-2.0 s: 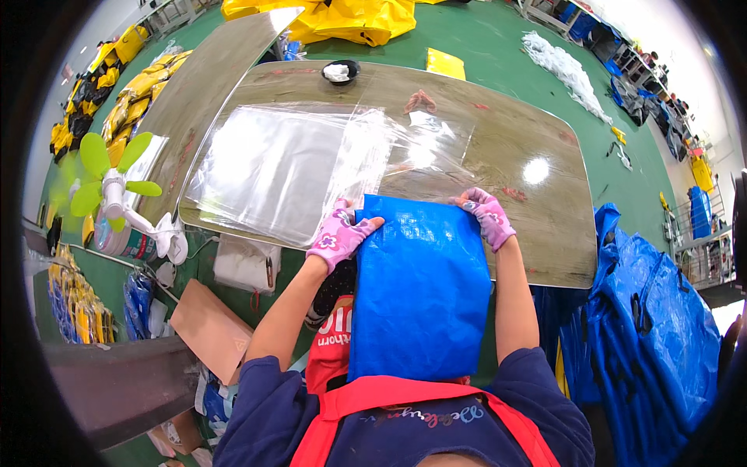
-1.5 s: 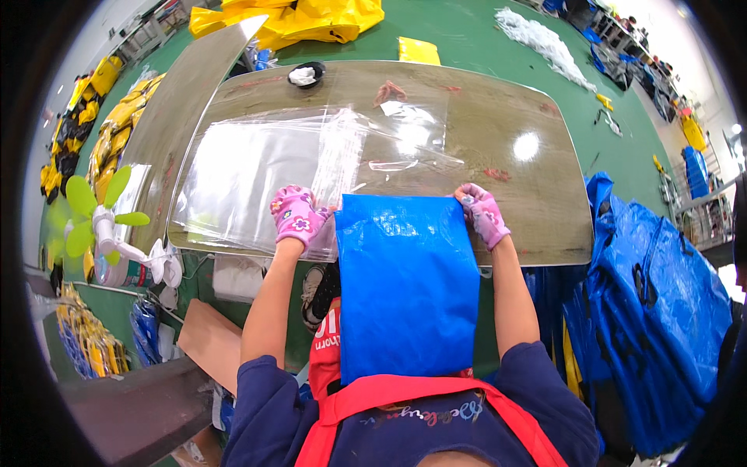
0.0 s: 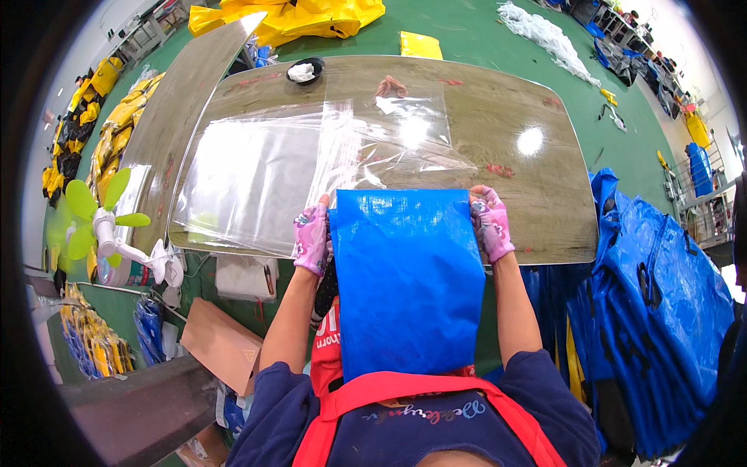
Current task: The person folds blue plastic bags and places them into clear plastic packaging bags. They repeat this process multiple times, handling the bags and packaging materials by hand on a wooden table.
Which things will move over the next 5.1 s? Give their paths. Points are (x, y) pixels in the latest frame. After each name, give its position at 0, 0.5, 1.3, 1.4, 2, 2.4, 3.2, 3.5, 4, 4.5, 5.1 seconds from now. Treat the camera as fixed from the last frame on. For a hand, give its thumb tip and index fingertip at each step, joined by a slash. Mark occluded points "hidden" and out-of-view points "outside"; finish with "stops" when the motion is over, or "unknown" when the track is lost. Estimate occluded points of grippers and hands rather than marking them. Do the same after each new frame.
folded blue bag: (407, 280) (410, 280) (410, 281) (409, 281) (408, 296) (417, 293) (401, 305) (398, 311) (396, 303) (406, 302) (405, 294)
clear plastic packaging bag: (393, 140) (402, 150) (412, 156) (411, 160) (416, 189) (412, 192) (413, 219) (410, 230) (397, 238) (408, 254) (408, 238)
left hand: (328, 202)/(330, 211) (324, 193)/(324, 204) (334, 222)/(331, 219) (332, 229)/(331, 226) (370, 297)/(364, 280) (363, 284)/(362, 302) (356, 269)/(357, 260) (324, 260)/(341, 262) (337, 232)/(345, 231) (371, 338)/(343, 303) (343, 299)/(341, 289)
right hand: (471, 193)/(471, 193) (473, 188)/(470, 189) (471, 228)/(469, 225) (473, 232)/(469, 230) (451, 290)/(453, 284) (464, 253)/(466, 246) (447, 305)/(446, 302) (444, 307)/(438, 298) (449, 271)/(438, 270) (453, 357)/(458, 319) (436, 308)/(429, 306)

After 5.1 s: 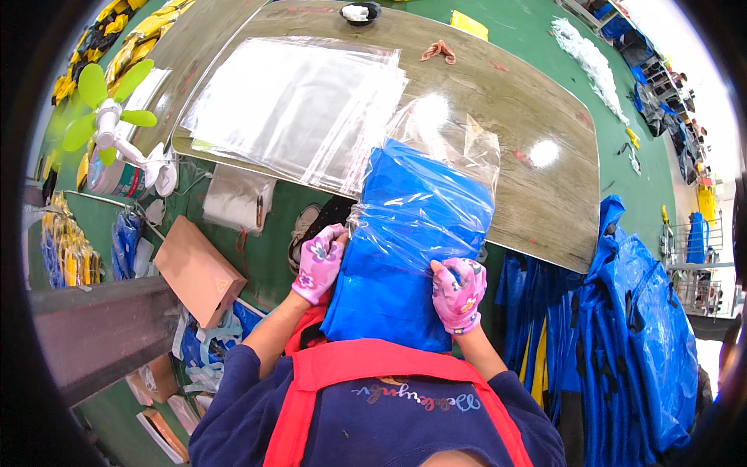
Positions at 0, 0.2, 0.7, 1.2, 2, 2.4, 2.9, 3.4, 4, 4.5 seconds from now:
folded blue bag: (409, 248) (404, 249) (408, 251) (422, 248) (404, 227) (469, 152) (463, 121) (556, 98) (571, 193) (515, 167)
clear plastic packaging bag: (427, 193) (418, 200) (421, 213) (430, 218) (405, 210) (452, 120) (456, 109) (554, 86) (573, 190) (518, 164)
left hand: (341, 239)/(342, 229) (328, 277)/(332, 270) (385, 194)/(366, 172) (374, 237)/(383, 215) (329, 299)/(323, 259) (415, 253)/(408, 247) (544, 276)/(562, 235) (505, 231)/(508, 217) (495, 170)/(522, 117) (439, 95)/(444, 112)
right hand: (437, 270)/(433, 264) (425, 284)/(425, 282) (475, 211)/(477, 205) (492, 207)/(475, 204) (451, 329)/(459, 283) (529, 217)/(539, 201) (506, 220)/(534, 212) (618, 204)/(605, 174) (628, 238)/(643, 206) (601, 158)/(594, 149)

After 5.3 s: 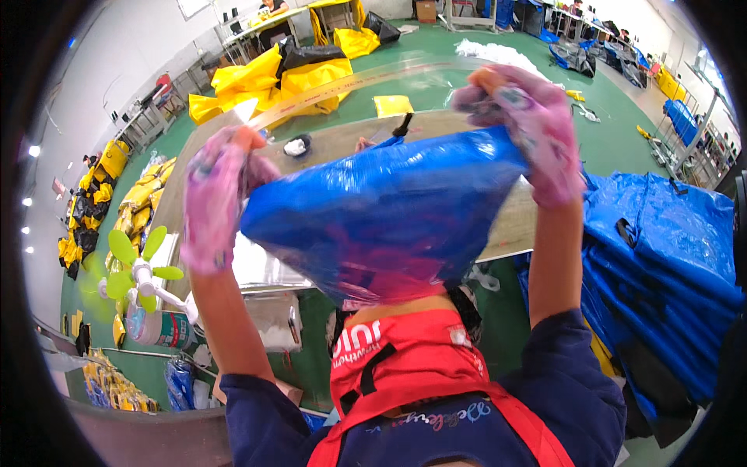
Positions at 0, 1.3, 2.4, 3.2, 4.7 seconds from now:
folded blue bag: (383, 212) (400, 289) (392, 273) (392, 263) (418, 265)
clear plastic packaging bag: (381, 198) (399, 281) (390, 265) (392, 260) (418, 265)
left hand: (244, 137)/(263, 146) (383, 248)/(382, 223) (321, 203)/(324, 198) (290, 203)/(301, 196) (441, 230)/(411, 212)
right hand: (499, 79)/(477, 84) (383, 241)/(391, 219) (333, 202)/(330, 193) (446, 138)/(441, 141) (461, 211)/(456, 189)

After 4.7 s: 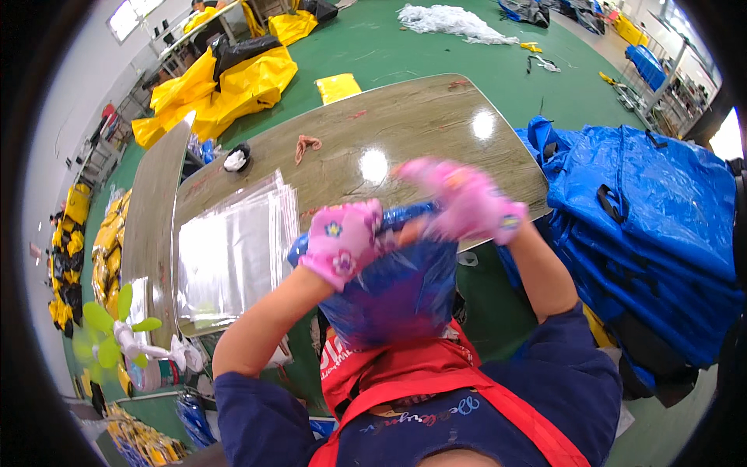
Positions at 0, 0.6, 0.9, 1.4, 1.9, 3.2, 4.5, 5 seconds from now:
folded blue bag: (388, 280) (337, 32) (381, 68) stops
clear plastic packaging bag: (388, 280) (337, 32) (381, 68) stops
large blue bag with black base: (648, 187) (648, 187) (648, 187) (715, 212) (655, 262) (370, 277) (321, 173) (320, 162)
left hand: (405, 244)/(369, 226) (243, 274)/(250, 269) (297, 277)/(304, 276) (347, 287)/(357, 289) (399, 214)/(417, 217) (195, 312)/(195, 307) (155, 214)/(145, 219) (355, 223)/(346, 185)
right hand: (426, 218)/(418, 192) (464, 116)/(479, 99) (584, 189)/(596, 182) (672, 154)/(672, 155) (622, 247)/(623, 222) (443, 326)/(457, 315) (466, 82)/(468, 67) (385, 35)/(385, 28)

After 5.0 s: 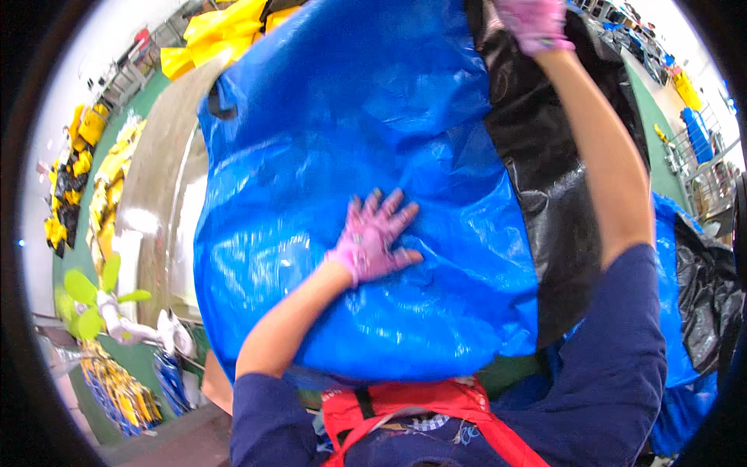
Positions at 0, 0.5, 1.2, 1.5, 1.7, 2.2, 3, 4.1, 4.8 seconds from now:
large blue bag with black base: (403, 198) (410, 248) (394, 272) (442, 267) (453, 241) (447, 229) (424, 249) (380, 243) (421, 236)
left hand: (404, 251)/(402, 201) (408, 236)/(395, 210) (336, 327)/(317, 288) (353, 315)/(345, 287) (372, 271)/(364, 248) (365, 250)/(353, 225) (350, 272)/(327, 241) (148, 292)/(144, 281) (331, 163)/(317, 145)
right hand: (503, 29)/(501, 21) (587, 253)/(584, 231) (556, 297)/(550, 284) (645, 199)/(651, 174) (648, 215)/(648, 209) (630, 197)/(631, 196) (604, 269)/(591, 250) (465, 324)/(460, 296) (547, 145)/(561, 141)

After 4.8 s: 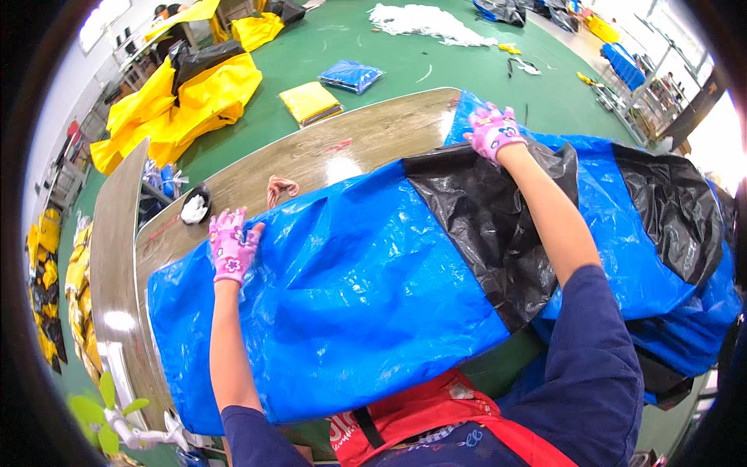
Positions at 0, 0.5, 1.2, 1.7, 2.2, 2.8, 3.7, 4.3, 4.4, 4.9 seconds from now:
large blue bag with black base: (368, 280) (363, 270) (378, 296) (366, 299) (359, 286) (304, 316) (365, 285) (372, 276) (369, 274) (295, 313)
left hand: (261, 234)/(243, 220) (252, 234)/(241, 225) (375, 386)/(357, 330) (343, 402)/(344, 374) (421, 300)/(437, 278) (176, 417)/(179, 409) (365, 305)/(344, 267) (441, 260)/(429, 219) (438, 259)/(424, 220) (428, 266)/(414, 236)
right hand: (468, 144)/(482, 134) (506, 120)/(512, 116) (485, 340)/(458, 287) (481, 327)/(469, 315) (416, 217)/(428, 209) (415, 205)/(436, 200) (521, 201)/(500, 153) (481, 199)/(503, 195) (491, 192)/(509, 171) (389, 294)/(406, 229)

